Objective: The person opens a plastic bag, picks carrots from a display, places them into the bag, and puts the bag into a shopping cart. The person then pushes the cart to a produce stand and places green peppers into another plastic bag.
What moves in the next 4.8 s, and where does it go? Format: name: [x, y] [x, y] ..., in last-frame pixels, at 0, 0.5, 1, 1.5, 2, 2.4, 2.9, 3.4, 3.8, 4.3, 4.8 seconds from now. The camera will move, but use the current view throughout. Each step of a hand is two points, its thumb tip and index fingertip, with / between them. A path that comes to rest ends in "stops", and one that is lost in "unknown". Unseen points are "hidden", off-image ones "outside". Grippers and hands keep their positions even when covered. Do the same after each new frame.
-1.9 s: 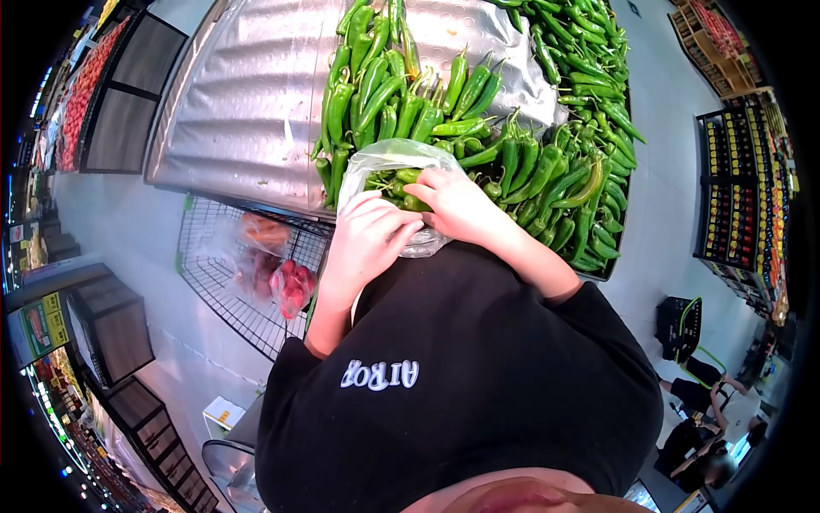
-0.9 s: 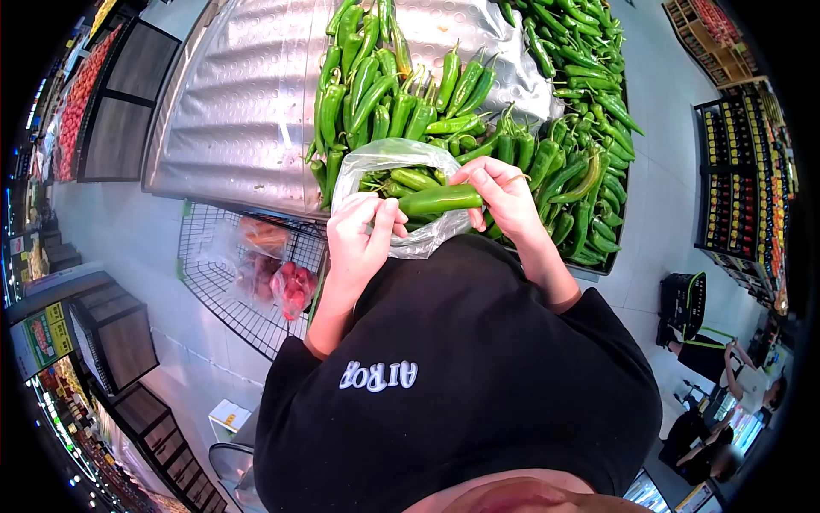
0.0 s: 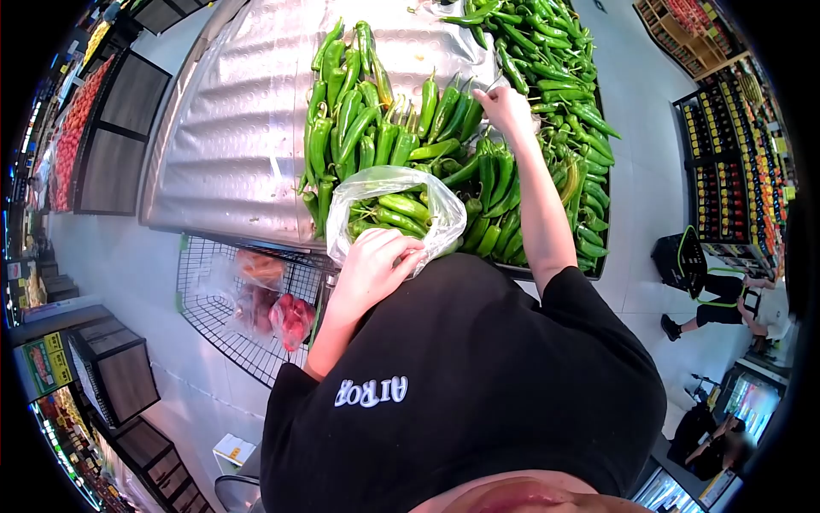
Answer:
yellowish-green pepper: hidden hidden hidden [416, 202] [430, 201] [428, 180] [423, 89] [413, 95] stops
slender curved green pepper: hidden hidden hidden hidden hidden hidden hidden hidden [394, 220] [434, 187] [429, 185]
left hand: [421, 255]/[417, 248] [410, 254]/[409, 247] [374, 223]/[371, 212] [370, 215]/[356, 189] [398, 226]/[390, 205] [397, 213]/[400, 227] [401, 241]/[397, 235] [383, 238]/[376, 234] [369, 226]/[366, 222] [396, 226]/[383, 196] [400, 221]/[391, 196]
right hand: [473, 93]/[488, 106] [447, 133]/[451, 117] [396, 214]/[395, 189] [414, 217]/[414, 198] [468, 189]/[453, 158] [440, 181]/[434, 142] [417, 78]/[431, 67] [388, 220]/[386, 209] [383, 242]/[384, 206] [442, 184]/[434, 162] [455, 180]/[448, 150]

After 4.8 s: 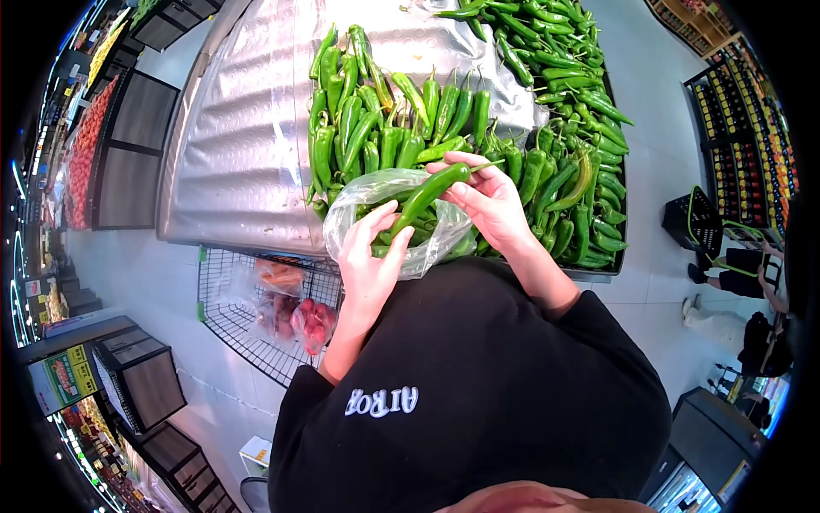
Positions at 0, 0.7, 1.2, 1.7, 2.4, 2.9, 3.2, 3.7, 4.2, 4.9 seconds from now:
slender curved green pepper: [428, 192] [533, 88] [516, 116] stops
long green pepper: hidden hidden hidden [393, 227] [424, 202] [525, 108] [526, 110] [533, 121] stops
left hand: [404, 229]/[393, 205] [417, 248]/[417, 235] [402, 243]/[404, 233] [375, 231]/[377, 223] [398, 239]/[389, 216] [410, 246]/[408, 236] [409, 250]/[407, 242] [371, 230]/[375, 221] [359, 226]/[359, 217] [401, 242]/[388, 211]
right hand: [456, 185]/[447, 153] [518, 87]/[545, 66] [462, 143]/[460, 131] [394, 244]/[387, 214] [450, 192]/[444, 151] [509, 118]/[537, 87] [515, 118]/[532, 97] [404, 243]/[396, 219] [392, 250]/[382, 216] [417, 229]/[411, 207]

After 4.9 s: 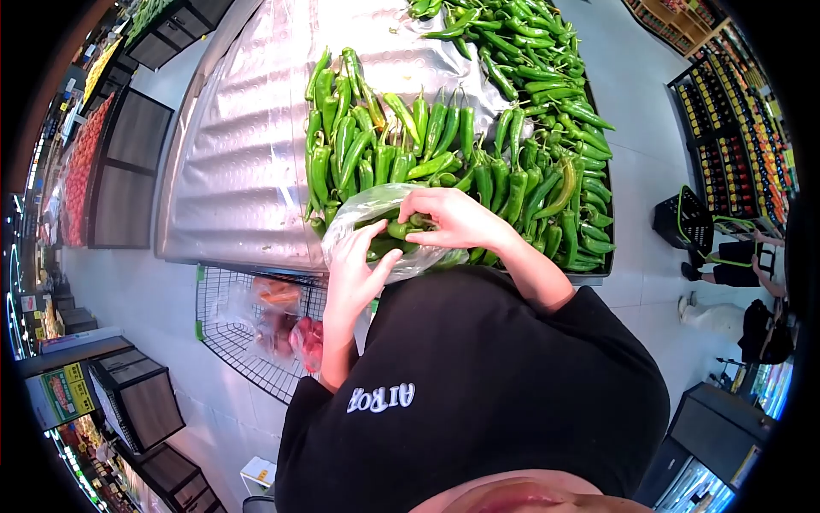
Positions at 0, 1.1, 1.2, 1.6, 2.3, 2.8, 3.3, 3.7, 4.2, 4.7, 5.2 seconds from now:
thick tapered green pepper: [405, 230] [429, 197] [434, 202] [433, 188] [480, 118] [491, 131] [491, 131] [491, 131] [491, 131] [491, 131] hidden
large curved green pepper: hidden hidden hidden hidden hidden [393, 232] [431, 211] [421, 217] [426, 213] [431, 213] [473, 135]
left hand: [397, 252]/[385, 223] [399, 240]/[394, 226] [396, 238]/[395, 230] [410, 240]/[410, 251] [381, 262]/[375, 242] [392, 245]/[379, 211] [424, 249]/[412, 220] [401, 242]/[390, 219] [395, 243]/[385, 229] [382, 235]/[391, 266] [411, 246]/[407, 247]
right hand: [412, 239]/[406, 219] [465, 177]/[455, 149] [461, 176]/[453, 150] [430, 210]/[419, 170] [464, 152]/[476, 132] [407, 246]/[393, 212] [446, 194]/[436, 188] [449, 192]/[436, 186] [468, 198]/[444, 175] [452, 213]/[437, 174] [475, 148]/[495, 106]

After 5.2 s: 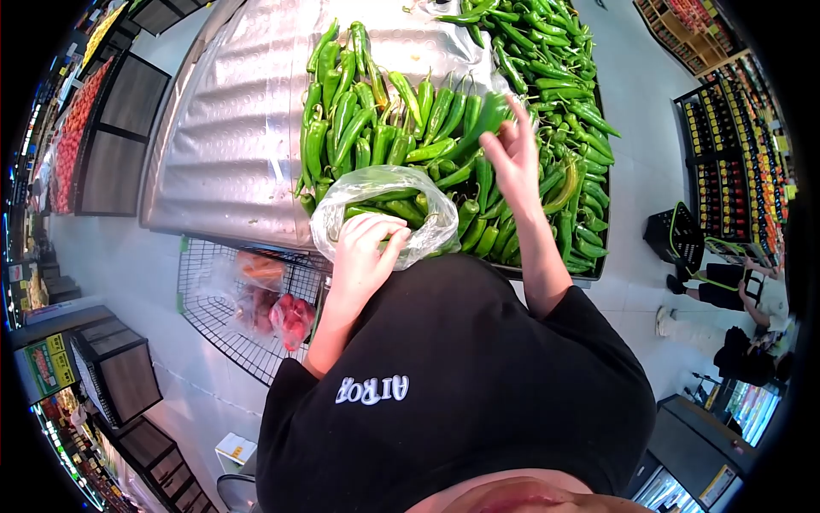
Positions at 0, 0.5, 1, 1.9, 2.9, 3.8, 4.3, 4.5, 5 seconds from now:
large curved green pepper: [484, 124] [483, 97] [484, 108] stops
thick dark green pepper: hidden hidden hidden [424, 195] [425, 206] [458, 109] [462, 120] stops
glossy curved green pepper: hidden hidden hidden hidden hidden hidden [370, 222] [366, 221] [430, 186]
left hand: [405, 232]/[401, 233] [407, 260]/[407, 252] [362, 230]/[353, 210] [382, 233]/[380, 205] [378, 222]/[387, 251] [411, 256]/[410, 251] [386, 244]/[377, 246] [343, 226]/[337, 229] [380, 232]/[364, 199]
right hand: [482, 137]/[507, 97] [469, 122]/[476, 102] [382, 205]/[373, 184] [447, 197]/[438, 149] [440, 211]/[426, 154] [461, 118]/[474, 89] [388, 235]/[381, 213] [382, 237]/[376, 209] [439, 201]/[419, 175]

